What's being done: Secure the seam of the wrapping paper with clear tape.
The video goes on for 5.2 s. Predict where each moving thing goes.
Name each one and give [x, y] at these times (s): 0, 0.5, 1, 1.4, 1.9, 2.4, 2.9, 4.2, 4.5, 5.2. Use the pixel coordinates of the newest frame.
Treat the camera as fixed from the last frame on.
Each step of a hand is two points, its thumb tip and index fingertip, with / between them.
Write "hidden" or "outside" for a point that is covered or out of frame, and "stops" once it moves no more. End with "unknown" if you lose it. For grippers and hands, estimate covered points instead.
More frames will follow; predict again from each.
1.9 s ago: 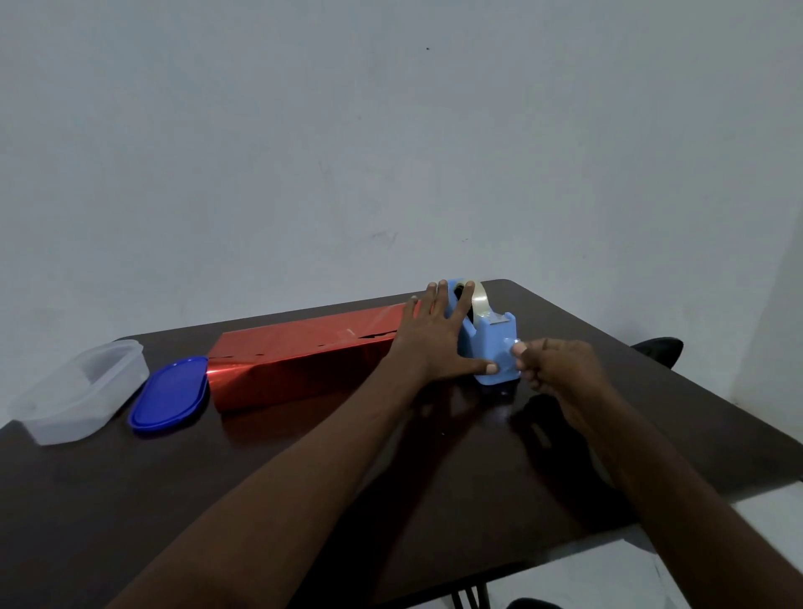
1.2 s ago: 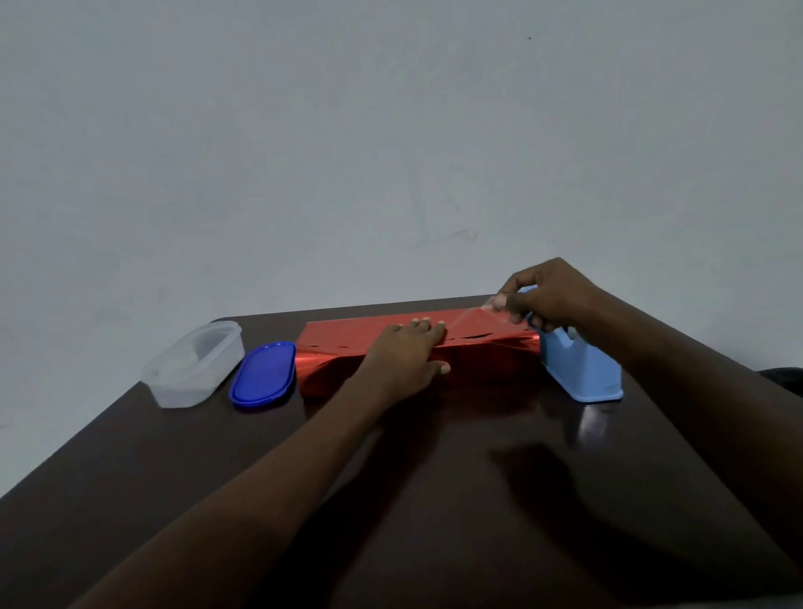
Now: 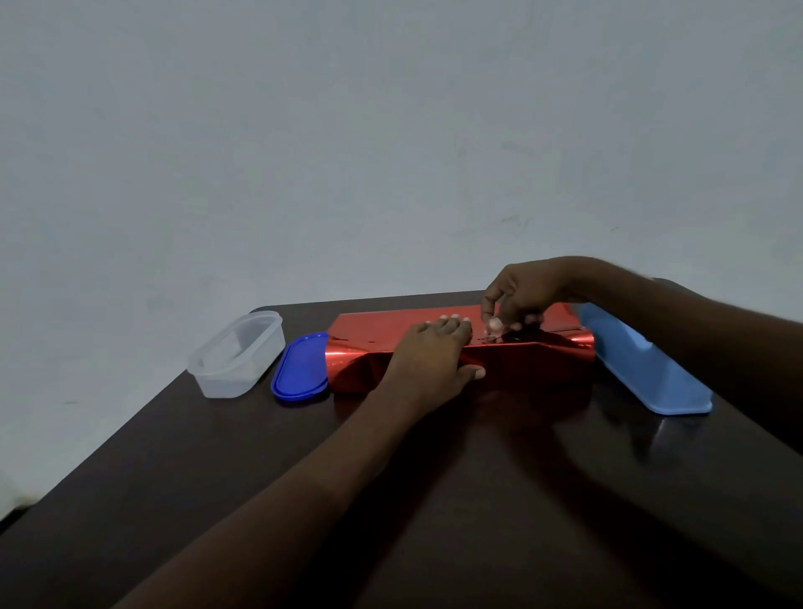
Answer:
strip of clear tape: [494, 335] [504, 337] stops
strip of clear tape: hidden hidden hidden hidden hidden hidden hidden [703, 357] [703, 359] [588, 330]
left hand: [484, 363]/[471, 313] [484, 363]/[471, 310] [486, 362]/[474, 309] [485, 363]/[471, 311] [483, 364]/[470, 313] [572, 354]/[544, 295] [695, 388]/[644, 266] [690, 390]/[627, 278] [692, 390]/[629, 276] [521, 362]/[488, 299]
right hand: [496, 327]/[495, 329] [500, 335]/[508, 329] [525, 323]/[541, 308] [506, 364]/[503, 325] [512, 361]/[505, 326] [662, 293]/[700, 318] [680, 324]/[689, 322] [702, 361]/[714, 388] [703, 361]/[713, 386] [590, 331]/[598, 351]

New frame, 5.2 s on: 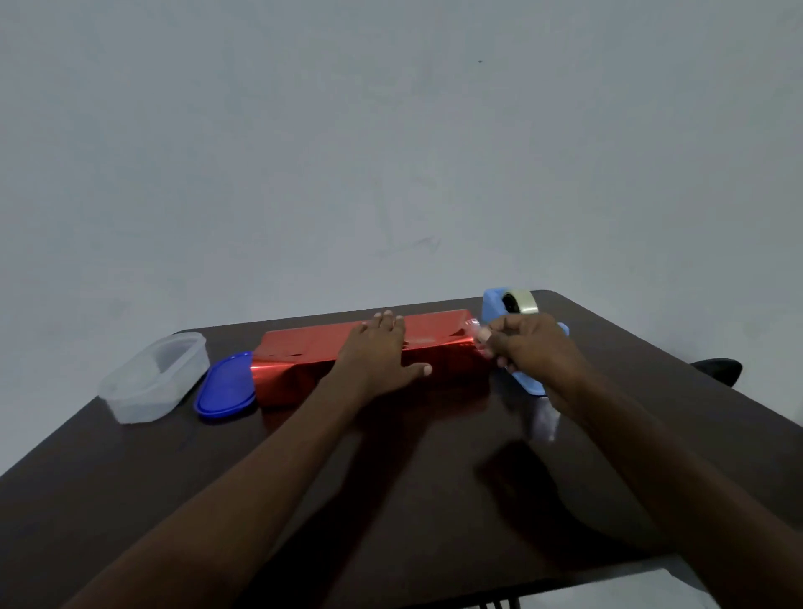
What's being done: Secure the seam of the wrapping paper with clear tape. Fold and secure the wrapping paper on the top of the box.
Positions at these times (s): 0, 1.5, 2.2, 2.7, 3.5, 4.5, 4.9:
box wrapped in red foil paper: [373, 358] [381, 354] [380, 355] [381, 355] [381, 355] [384, 362] [392, 339]
strip of clear tape: [473, 329] [340, 344] [346, 351] [353, 351] [353, 351] hidden hidden
left hand: [429, 362]/[401, 310] [339, 377]/[326, 331] [334, 380]/[324, 330] [337, 381]/[326, 330] [350, 378]/[349, 339] [382, 321]/[356, 330] [370, 294]/[365, 310]
right hand: [475, 330]/[481, 345] [343, 341]/[358, 341] [342, 351]/[375, 336] [356, 347]/[348, 318] [369, 375]/[361, 340] [429, 331]/[440, 365] [410, 300]/[417, 314]

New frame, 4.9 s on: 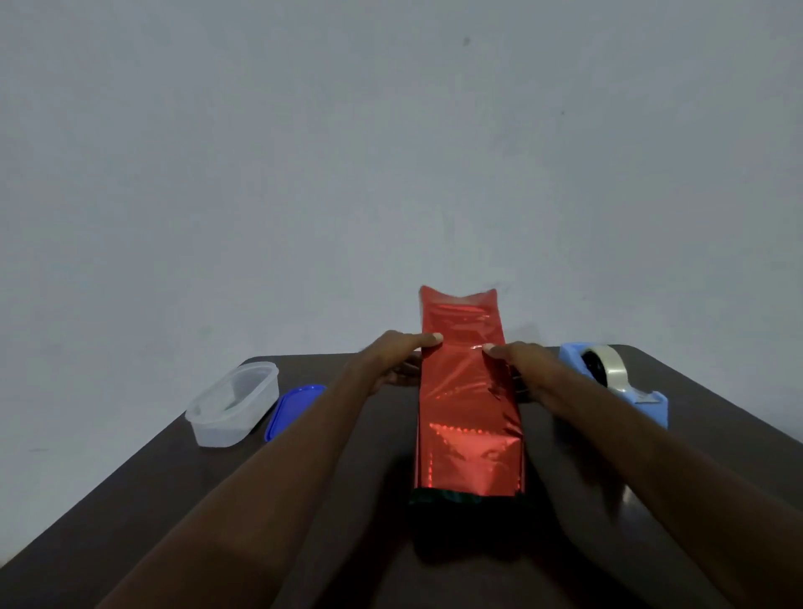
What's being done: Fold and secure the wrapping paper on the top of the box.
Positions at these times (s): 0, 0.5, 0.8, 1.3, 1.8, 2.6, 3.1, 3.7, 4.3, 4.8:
box wrapped in red foil paper: [465, 392] [458, 291] [457, 344] [462, 351] [462, 357] stops
left hand: [443, 341]/[434, 356] [425, 300]/[419, 259] [427, 350]/[425, 317] [468, 276]/[452, 207] [527, 235]/[490, 249] [527, 277]/[498, 262] [537, 254]/[496, 254] [442, 231]/[445, 226] [379, 249]/[379, 250] [423, 286]/[427, 284]
right hand: [483, 350]/[489, 365] [494, 299]/[488, 263] [492, 332]/[483, 312] [494, 336]/[483, 313] [499, 347]/[486, 319] [500, 349]/[488, 317] [494, 326]/[486, 293] stops

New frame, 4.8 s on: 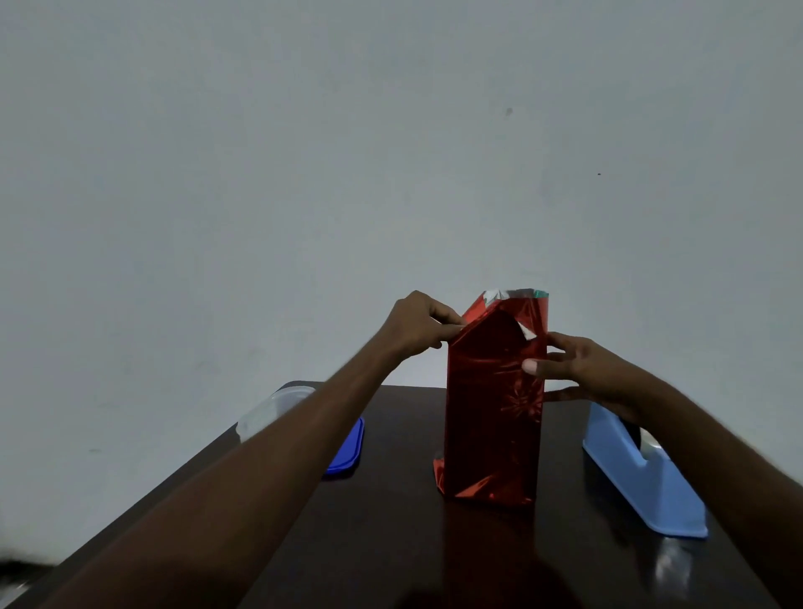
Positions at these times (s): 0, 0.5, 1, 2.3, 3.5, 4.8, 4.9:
box wrapped in red foil paper: [494, 404] [491, 411] [492, 409] [496, 411] [528, 412] stops
left hand: [460, 328]/[464, 327] [466, 334]/[465, 327] [477, 335]/[474, 328] [488, 341]/[487, 333] [519, 344]/[517, 333] stops
right hand: [523, 368]/[520, 336] [508, 347]/[509, 334] [509, 378]/[511, 367] [498, 376]/[502, 364] [684, 452]/[692, 441] [686, 452]/[695, 455] [686, 456]/[694, 460]

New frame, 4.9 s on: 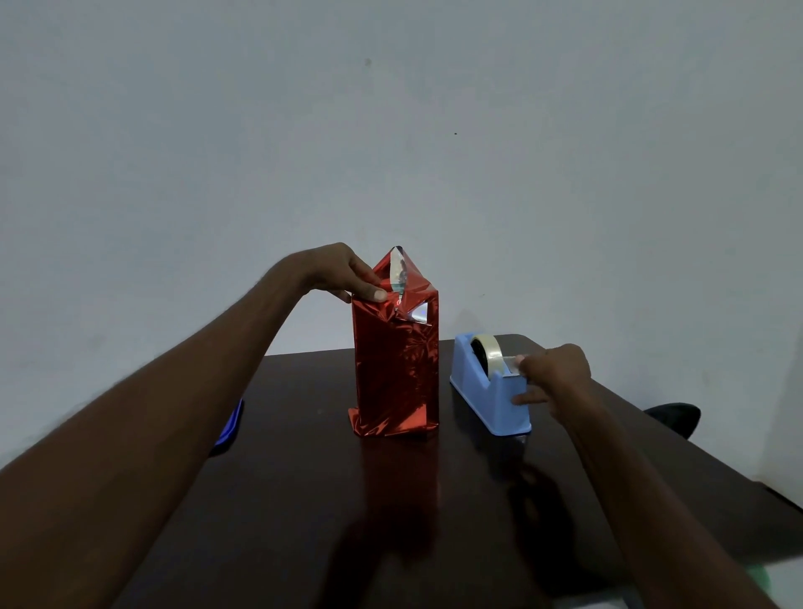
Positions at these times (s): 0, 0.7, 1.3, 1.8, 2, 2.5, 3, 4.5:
strip of clear tape: [512, 362] [517, 380] [501, 376] [390, 267] [385, 275] [389, 288] [392, 289] hidden
left hand: [384, 296]/[384, 285] [382, 297]/[384, 286] [382, 297]/[384, 288] [382, 299]/[382, 288] [382, 298]/[383, 288] [383, 299]/[385, 288] [381, 299]/[382, 288] [374, 258]/[358, 284]
right hand: [515, 373]/[520, 375] [516, 382]/[520, 392] [505, 378]/[507, 384] [378, 255]/[401, 257] [378, 270]/[390, 261] [382, 288]/[401, 262] [405, 252]/[429, 254] [421, 242]/[404, 243]

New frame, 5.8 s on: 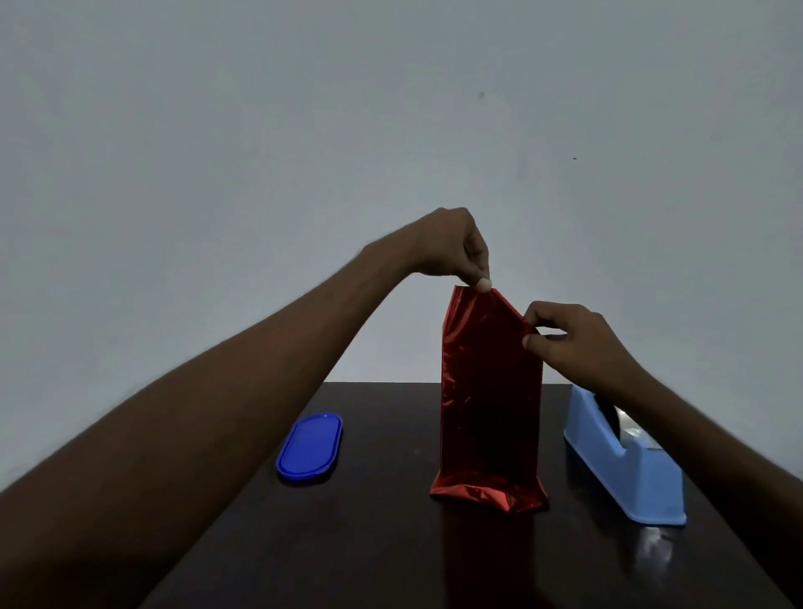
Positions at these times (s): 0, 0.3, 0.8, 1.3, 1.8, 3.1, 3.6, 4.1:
left hand: [490, 285]/[485, 277] [463, 304]/[454, 295] [469, 303]/[460, 307] [506, 272]/[498, 275] [487, 335]/[499, 327] [495, 342]/[480, 286] [490, 327]/[490, 325] [452, 293]/[466, 289]
right hand: [530, 340]/[526, 343] [525, 337]/[526, 343] [523, 336]/[528, 347] [521, 333]/[522, 344] [520, 312]/[509, 333] [511, 324]/[498, 331] [510, 325]/[496, 329] [504, 337]/[493, 333]

